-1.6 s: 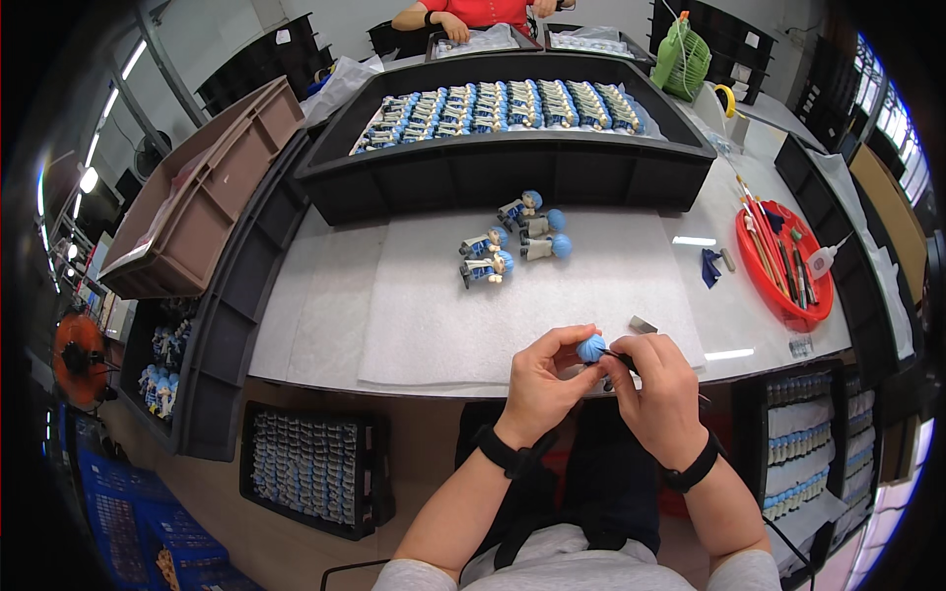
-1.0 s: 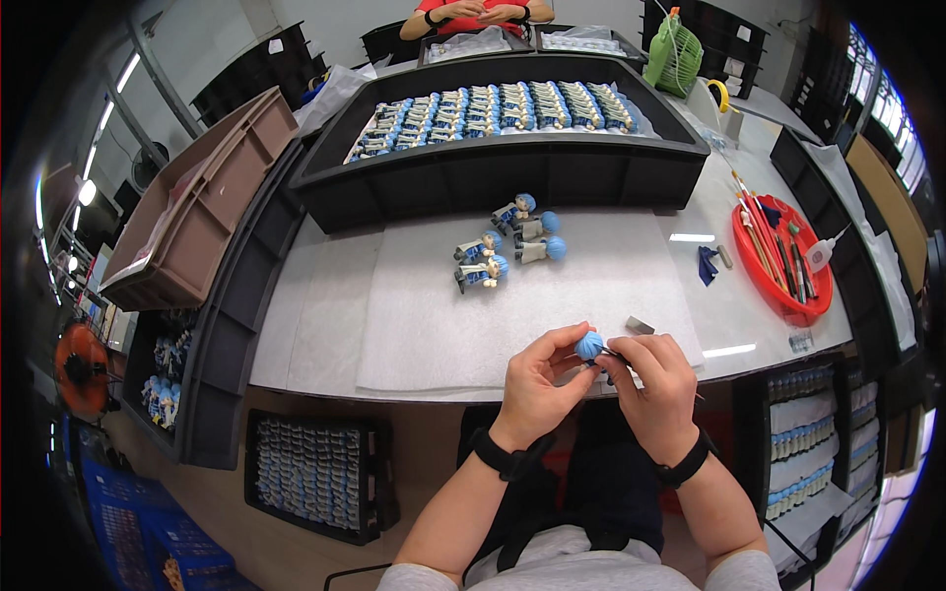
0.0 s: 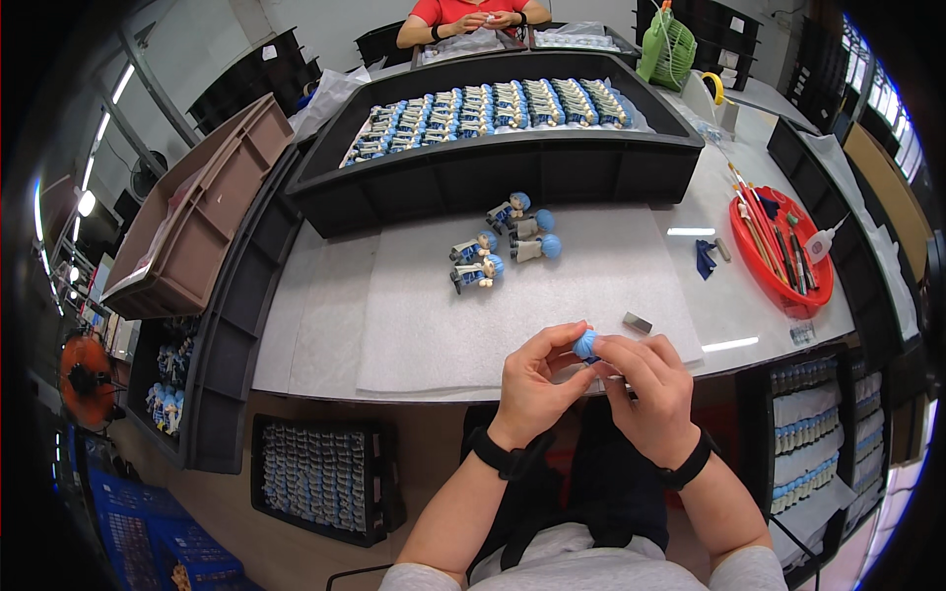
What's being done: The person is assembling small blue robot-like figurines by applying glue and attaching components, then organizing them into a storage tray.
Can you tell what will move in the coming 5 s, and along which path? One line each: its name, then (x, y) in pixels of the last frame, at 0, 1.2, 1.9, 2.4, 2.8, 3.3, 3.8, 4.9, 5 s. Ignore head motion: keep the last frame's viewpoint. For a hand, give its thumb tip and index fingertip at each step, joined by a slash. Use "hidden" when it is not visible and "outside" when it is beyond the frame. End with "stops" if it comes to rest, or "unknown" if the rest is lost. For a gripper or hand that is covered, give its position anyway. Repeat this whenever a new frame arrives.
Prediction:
small blue-haired figurine: (590, 350) (590, 355) (585, 356) (585, 358) (570, 360) (656, 374) (733, 385) hidden hidden
black and silver utility knife: (628, 389) (775, 323) (713, 299) (713, 299) (713, 299) (713, 299) (713, 299) hidden hidden
left hand: (593, 372)/(587, 325) (593, 369)/(583, 326) (596, 362)/(580, 320) (578, 348)/(576, 322) (561, 344)/(565, 325) (617, 392)/(618, 365) (731, 372)/(730, 353) (762, 344)/(762, 330) (764, 342)/(762, 329)
right hand: (610, 368)/(604, 345) (756, 313)/(765, 307) (633, 359)/(628, 322) (645, 360)/(639, 336) (783, 294)/(779, 302) (770, 289)/(767, 304) (776, 290)/(771, 296) outside outside

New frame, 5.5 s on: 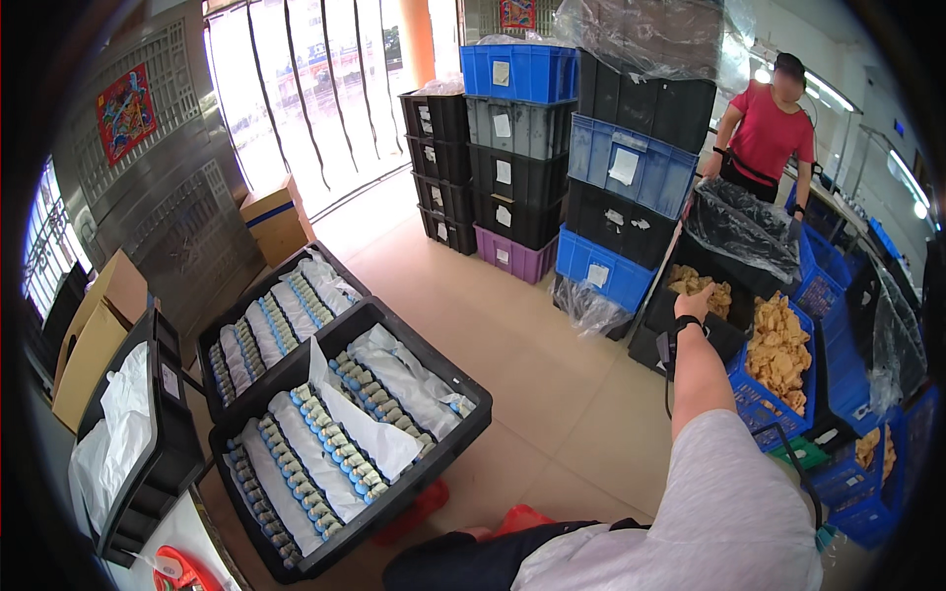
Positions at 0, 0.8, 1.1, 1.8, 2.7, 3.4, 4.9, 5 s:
right hand: (687, 294)/(716, 282) (478, 365)/(490, 369) (492, 375)/(495, 384) stops

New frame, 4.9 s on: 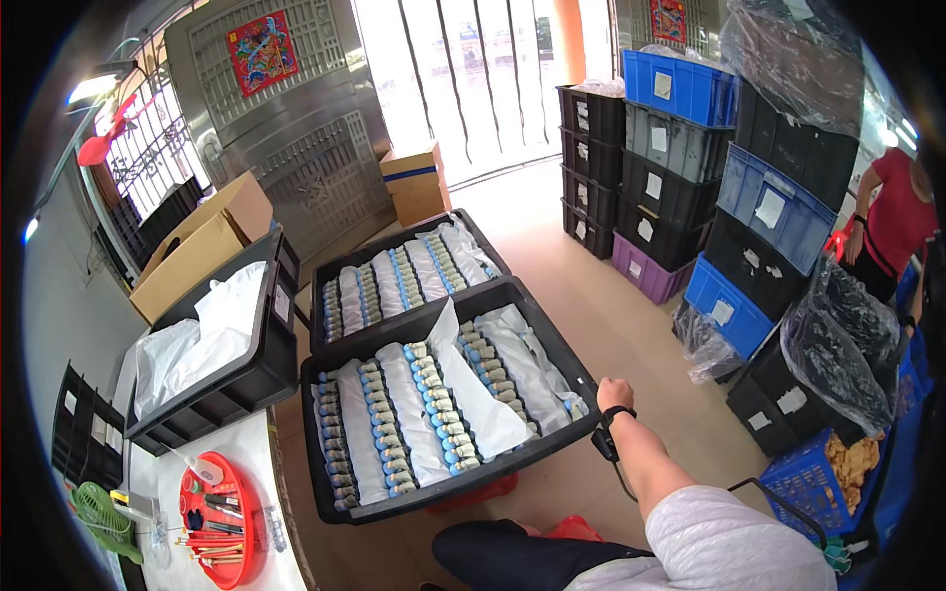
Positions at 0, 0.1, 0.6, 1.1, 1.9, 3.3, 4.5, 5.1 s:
left hand: outside outside outside outside outside outside outside outside/(289, 590)
right hand: (609, 380)/(610, 388) (609, 378)/(610, 387) (610, 373)/(610, 380) (613, 378)/(614, 385) (613, 378)/(613, 385) (611, 376)/(611, 385) (605, 375)/(607, 382) (804, 158)/(819, 163)

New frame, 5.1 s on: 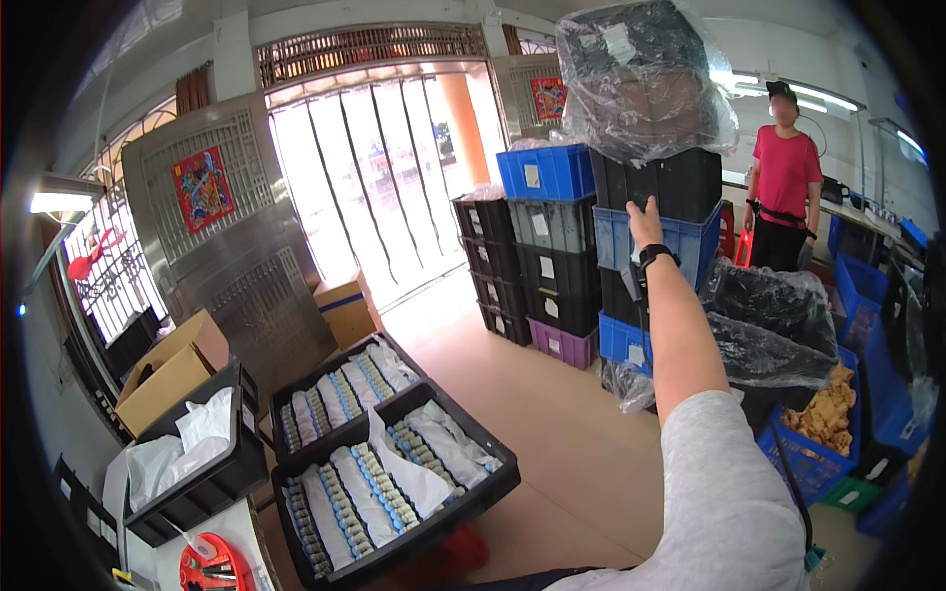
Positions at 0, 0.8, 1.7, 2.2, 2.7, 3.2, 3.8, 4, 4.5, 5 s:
right hand: (629, 201)/(652, 195) (608, 199)/(625, 205) (544, 172)/(556, 171) (433, 459)/(426, 457) outside outside outside outside outside (456, 493)/(448, 479)

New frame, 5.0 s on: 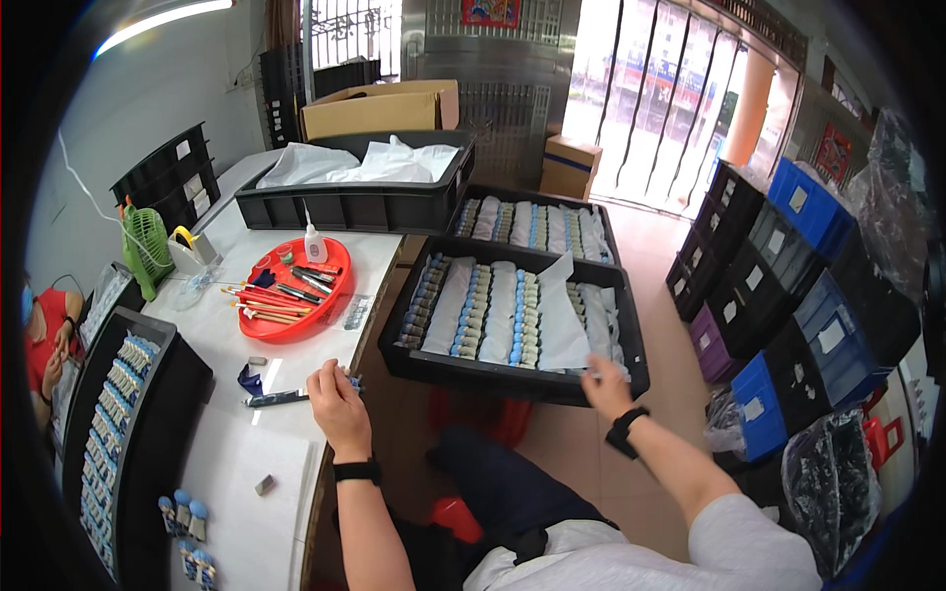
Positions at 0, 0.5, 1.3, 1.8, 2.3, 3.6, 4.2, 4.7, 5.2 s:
small blue-haired figurine: (353, 383) (339, 405) hidden hidden hidden hidden (718, 179) hidden hidden
left hand: (337, 372)/(333, 363) (320, 402)/(317, 392) (418, 353)/(423, 356) (533, 390)/(527, 385) (688, 343)/(682, 346) (648, 223)/(649, 228) (718, 176)/(720, 179) (736, 174)/(739, 175) (739, 175)/(740, 181)
right hand: (588, 375)/(591, 359) (631, 358)/(649, 352) (663, 397)/(694, 380) (705, 522)/(710, 523) (715, 556)/(710, 560) (734, 230)/(732, 230) (757, 192)/(765, 192) stops

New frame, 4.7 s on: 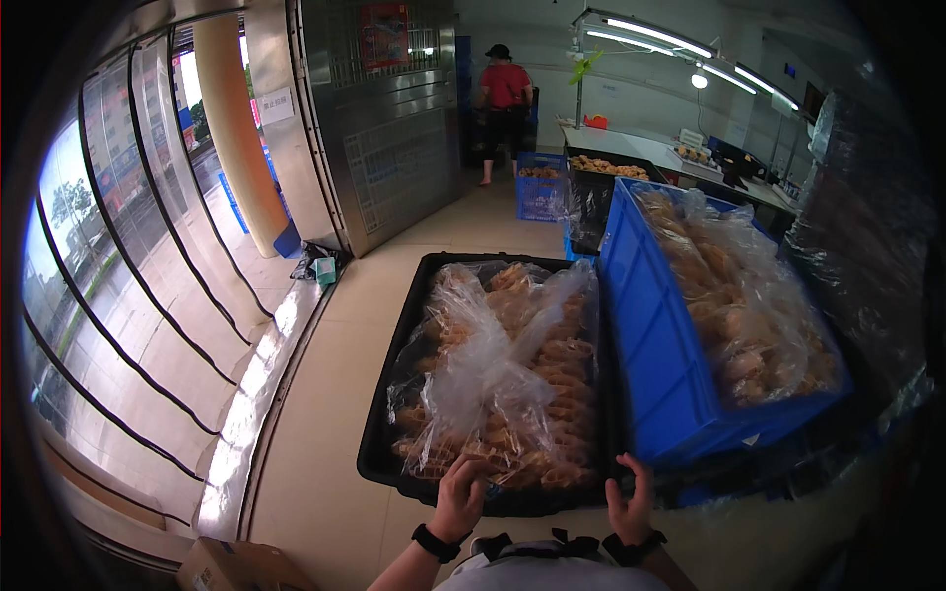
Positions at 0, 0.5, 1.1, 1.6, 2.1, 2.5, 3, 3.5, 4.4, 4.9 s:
small blue-haired figurine: hidden hidden hidden hidden (799, 569) (852, 537) hidden hidden hidden hidden
left hand: (480, 476)/(490, 468) (506, 484)/(513, 479) (594, 526)/(599, 529) (718, 567)/(720, 569) (807, 558)/(804, 562) (858, 529)/(855, 534) unknown
right hand: (609, 484)/(625, 459) (611, 500)/(623, 479) (602, 583)/(610, 569) outside outside outside (820, 590)/outside unknown

